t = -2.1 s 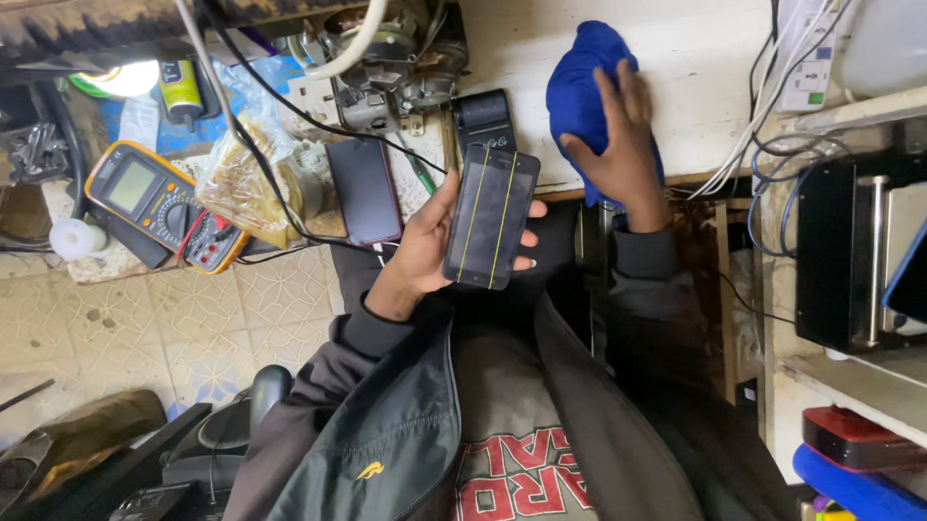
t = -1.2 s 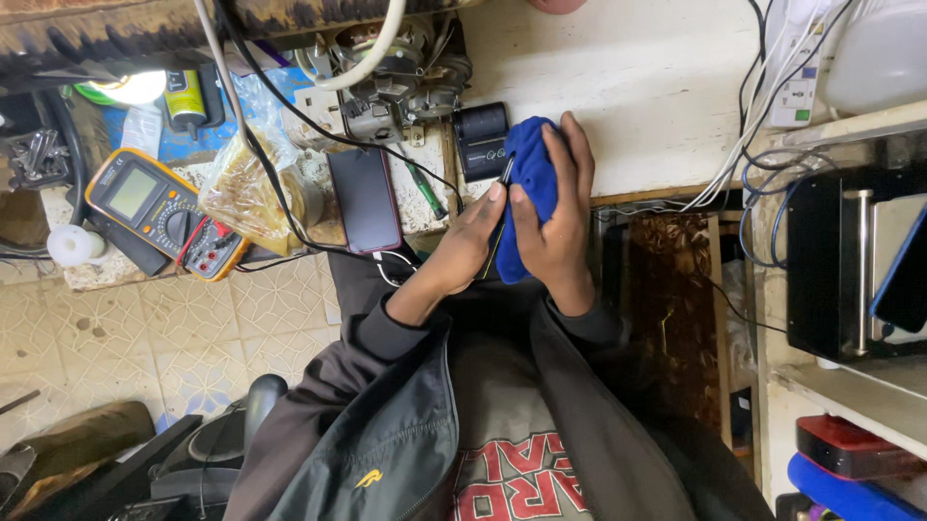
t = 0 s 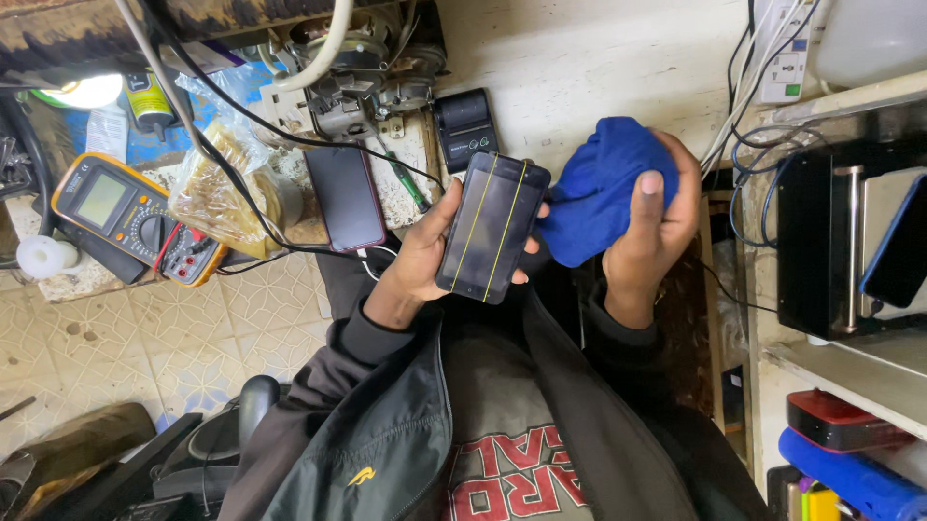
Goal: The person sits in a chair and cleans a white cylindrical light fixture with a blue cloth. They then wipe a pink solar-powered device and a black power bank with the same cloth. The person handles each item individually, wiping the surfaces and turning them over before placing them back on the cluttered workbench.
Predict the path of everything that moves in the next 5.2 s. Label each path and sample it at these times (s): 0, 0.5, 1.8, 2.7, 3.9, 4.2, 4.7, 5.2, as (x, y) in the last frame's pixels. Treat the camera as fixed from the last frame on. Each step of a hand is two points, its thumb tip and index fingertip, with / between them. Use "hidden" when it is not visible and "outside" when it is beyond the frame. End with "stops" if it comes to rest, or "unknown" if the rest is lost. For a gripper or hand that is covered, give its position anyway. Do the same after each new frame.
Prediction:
black smartphone: (492, 227) (490, 180) (461, 210) (458, 181) (439, 182) (434, 182) (433, 188) (460, 199)
blue cloth: (601, 188) (504, 214) (569, 230) (515, 256) (588, 114) stops
yellow rubber band: (474, 223) (489, 162) (440, 210) (444, 186) (423, 188) (418, 189) (418, 196) (449, 201)
yellow rubber band: (505, 230) (513, 156) (473, 208) (468, 158) (454, 176) (447, 175) (447, 178) (483, 167)
left hand: (459, 182)/(534, 206) (463, 178)/(541, 199) (437, 189)/(506, 197) (408, 173)/(496, 167) (378, 166)/(468, 135) (369, 167)/(483, 172) (367, 178)/(473, 157) (403, 174)/(508, 179)
right hand: (650, 185)/(654, 142) (471, 274)/(451, 259) (601, 245)/(608, 207) (507, 251)/(491, 216) (487, 263)/(508, 226) (495, 253)/(500, 233) (497, 250)/(499, 215) (529, 231)/(510, 224)

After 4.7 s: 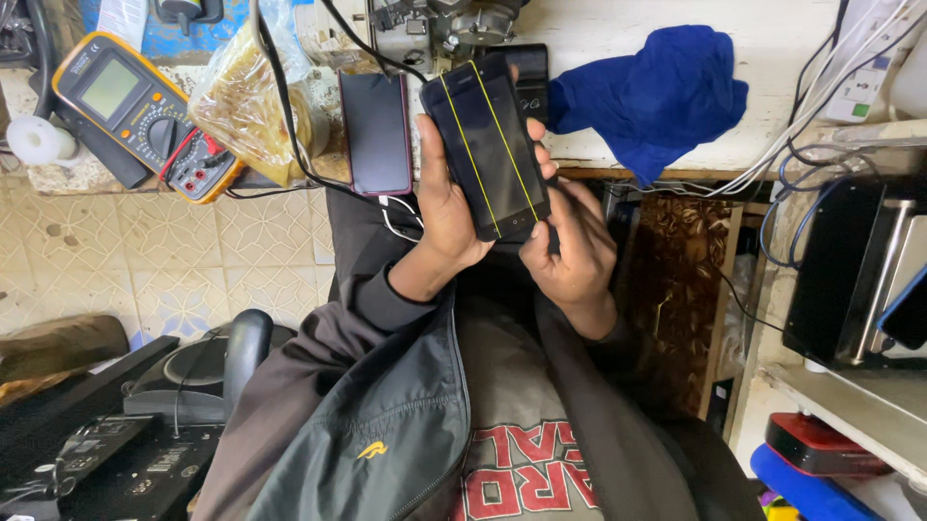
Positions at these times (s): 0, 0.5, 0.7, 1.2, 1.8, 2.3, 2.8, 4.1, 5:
black smartphone: (487, 149) (512, 167) (530, 187) (534, 217) (516, 235) (514, 254) (514, 258) (479, 206) (443, 235)
yellow rubber band: (469, 155) (500, 167) (522, 186) (531, 218) (514, 238) (512, 259) (513, 261) (500, 266) hidden
yellow rubber band: (504, 140) (541, 136) (563, 151) hidden hidden hidden hidden hidden hidden
left hand: (419, 125)/(536, 123) (458, 127)/(567, 154) (497, 150)/(572, 176) (510, 162)/(582, 229) (499, 173)/(567, 260) (501, 196)/(556, 290) (506, 200)/(559, 291) (489, 196)/(537, 198) (447, 242)/(490, 218)
right hand: (537, 229)/(547, 192) (577, 214)/(556, 203) (575, 194)/(602, 166) (613, 167)/(585, 161) (599, 201)/(568, 193) (571, 264)/(556, 233) (563, 250)/(561, 236) (541, 232)/(551, 242) outside

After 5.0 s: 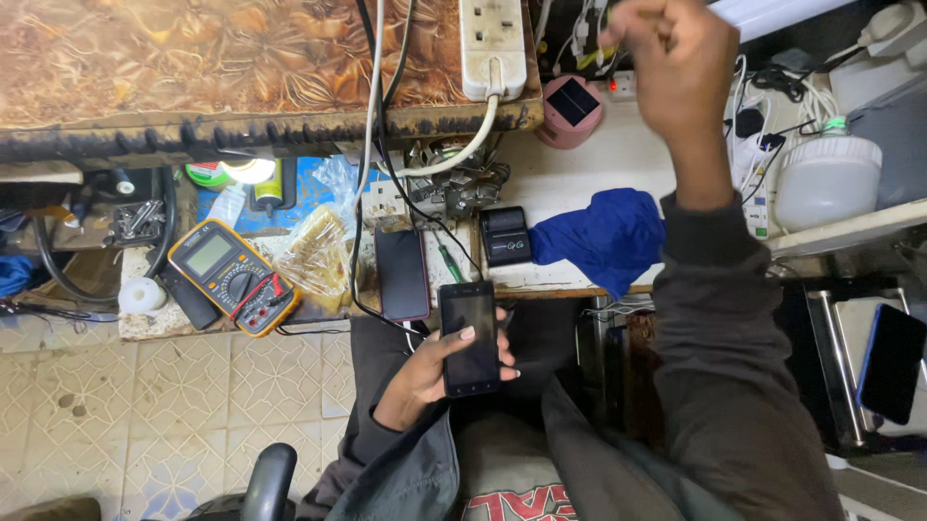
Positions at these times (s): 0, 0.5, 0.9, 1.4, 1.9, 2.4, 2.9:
black smartphone: (469, 339) (427, 343) (433, 345) (475, 331) (505, 312) (513, 347) (516, 297)
blue cloth: (605, 237) (605, 237) (605, 237) (608, 236) (619, 281) (521, 290) (510, 304)
left hand: (474, 342)/(504, 324) (428, 341)/(462, 321) (433, 342)/(471, 328) (453, 299)/(518, 322) (477, 276)/(549, 293) (510, 304)/(537, 310) (509, 293)/(532, 315)

